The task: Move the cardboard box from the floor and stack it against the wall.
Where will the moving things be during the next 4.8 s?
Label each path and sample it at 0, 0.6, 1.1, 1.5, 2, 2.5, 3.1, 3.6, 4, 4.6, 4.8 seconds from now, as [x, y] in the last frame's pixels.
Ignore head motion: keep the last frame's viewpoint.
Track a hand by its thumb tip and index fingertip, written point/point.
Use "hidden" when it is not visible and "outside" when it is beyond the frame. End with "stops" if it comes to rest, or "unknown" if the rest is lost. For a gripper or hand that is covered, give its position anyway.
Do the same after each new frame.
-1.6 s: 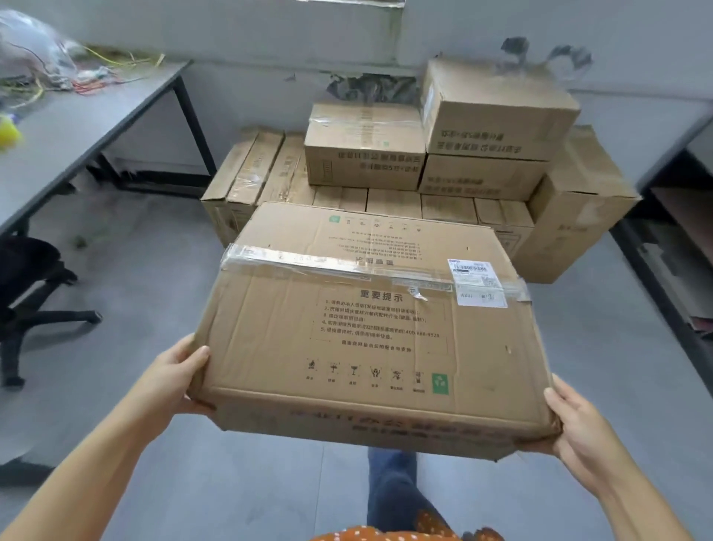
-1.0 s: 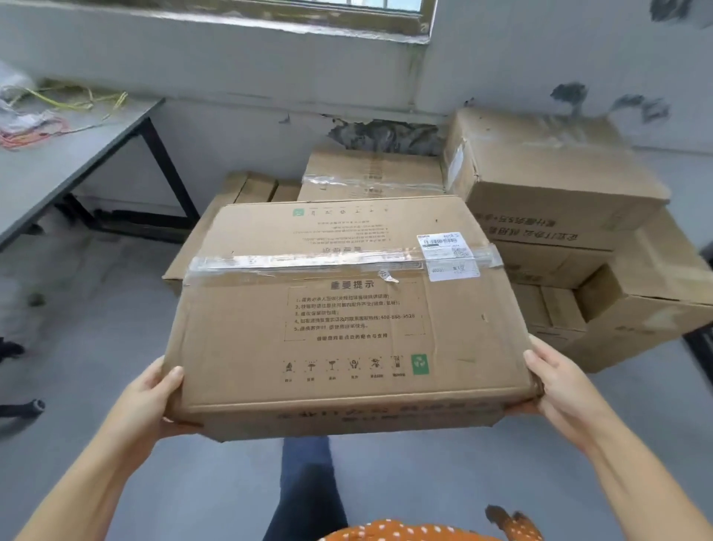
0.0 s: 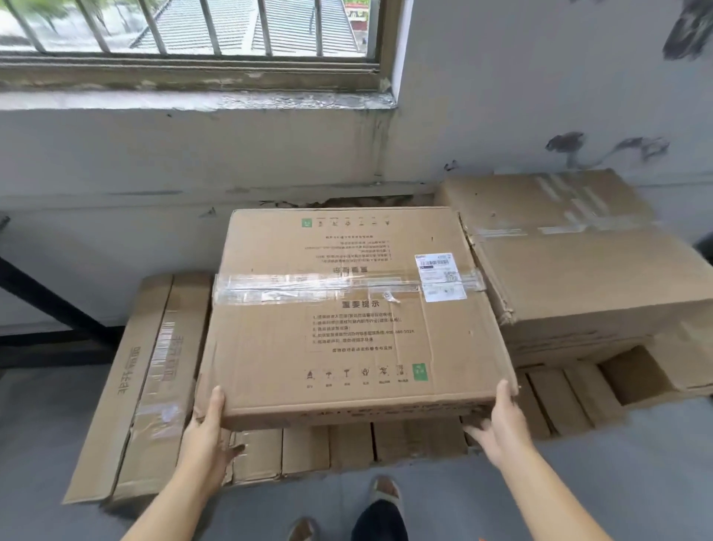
taped cardboard box with white shipping label: [352, 312] [351, 279] [367, 288] stops
left hand: [221, 387]/[220, 394] [236, 335]/[228, 342] [238, 394]/[238, 374] outside outside unknown
right hand: [502, 378]/[497, 386] [478, 328]/[491, 338] [488, 429]/[493, 405] outside unknown

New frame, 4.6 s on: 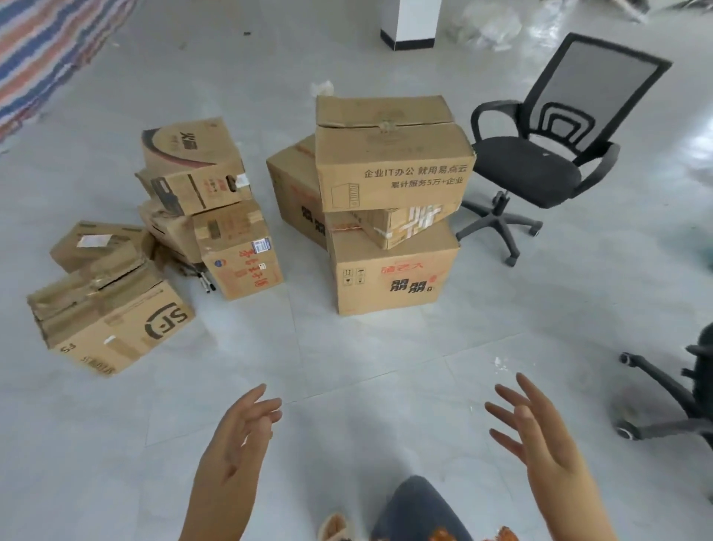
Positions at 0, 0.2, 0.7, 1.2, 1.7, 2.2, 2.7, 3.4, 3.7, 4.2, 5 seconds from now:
cardboard box with loosely taped top flaps: [392, 154] [392, 154] [392, 154] [388, 147] [385, 150] [352, 143] [324, 269] outside outside hidden hidden
left hand: [270, 424]/[276, 380] [285, 311]/[286, 298] [328, 146]/[325, 147] [325, 127]/[324, 131] [323, 146]/[319, 157] [316, 155]/[310, 168] [422, 366]/[411, 369] outside outside unknown
right hand: [529, 413]/[512, 366] [497, 306]/[491, 291] [473, 122]/[478, 138] [461, 125]/[468, 132] [457, 128]/[459, 146] [432, 105]/[427, 112] [354, 168]/[346, 179] outside outside unknown

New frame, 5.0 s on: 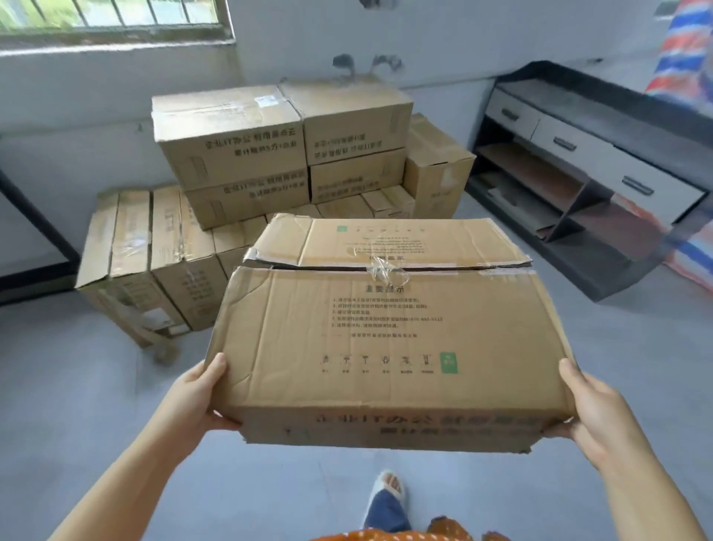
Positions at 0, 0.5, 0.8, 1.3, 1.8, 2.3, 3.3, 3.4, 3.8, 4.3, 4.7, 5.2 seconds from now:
cardboard box with loosely taped top flaps: [390, 329] [402, 158] [395, 90] [367, 18] [355, 38] [354, 41] [344, 41] [344, 41] [344, 41] hidden hidden hidden
left hand: [228, 349]/[243, 350] [294, 192]/[304, 195] [301, 123]/[304, 133] [291, 49]/[292, 59] [297, 60]/[303, 58] [290, 59]/[289, 60] [345, 79]/[343, 76] [346, 80]/[346, 84] [367, 99]/[376, 106] [438, 215]/[450, 214] [512, 357]/[534, 367] outside
right hand: [561, 353]/[542, 356] [515, 170]/[506, 181] [494, 107]/[486, 115] [443, 21]/[438, 27] [411, 45]/[408, 50] [410, 50]/[409, 55] [407, 95]/[418, 99] [402, 93]/[418, 108] [411, 125]/[432, 148] [425, 286]/[444, 301] [427, 483]/[443, 537] outside

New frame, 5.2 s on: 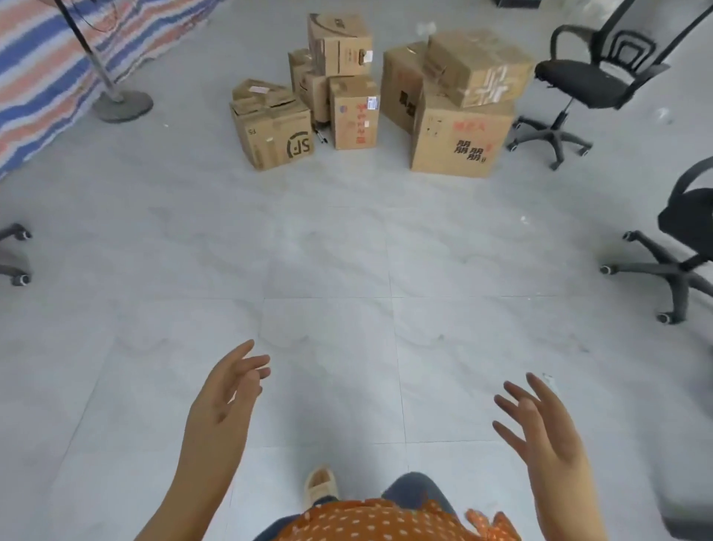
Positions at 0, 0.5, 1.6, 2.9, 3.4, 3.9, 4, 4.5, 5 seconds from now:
cardboard box with crossed tape and white tape strips: [477, 68] [477, 68] [477, 68] [477, 68] [478, 65] [474, 58] [471, 51] [458, 9] outside
left hand: [253, 367]/[261, 338] [400, 207]/[407, 188] [487, 48]/[484, 45] outside/[452, 1] [439, 34]/[433, 33] [436, 23]/[435, 23] [436, 12]/[437, 11] outside outside
right hand: [535, 410]/[520, 365] [589, 220]/[586, 213] [575, 83]/[573, 80] [497, 29]/[497, 34] [472, 69]/[481, 78] [491, 58]/[493, 66] [500, 47]/[501, 52] [513, 9]/[511, 12] outside

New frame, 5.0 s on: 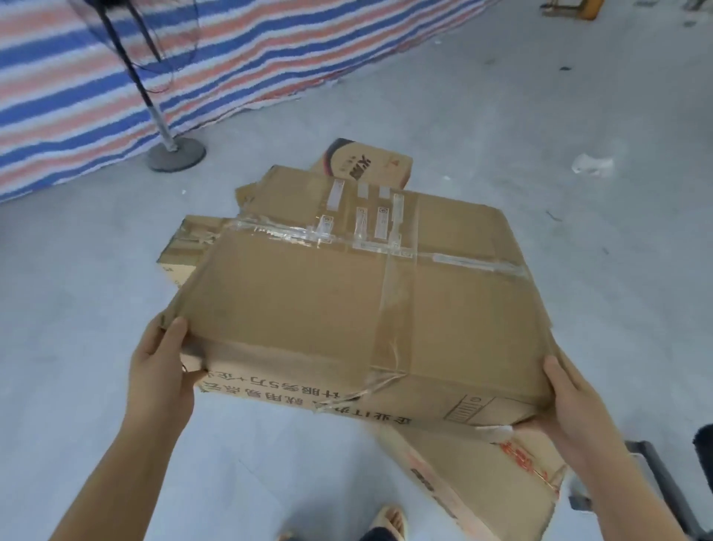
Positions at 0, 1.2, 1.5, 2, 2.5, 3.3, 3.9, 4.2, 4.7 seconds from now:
right hand: [543, 356]/[535, 340] outside outside unknown

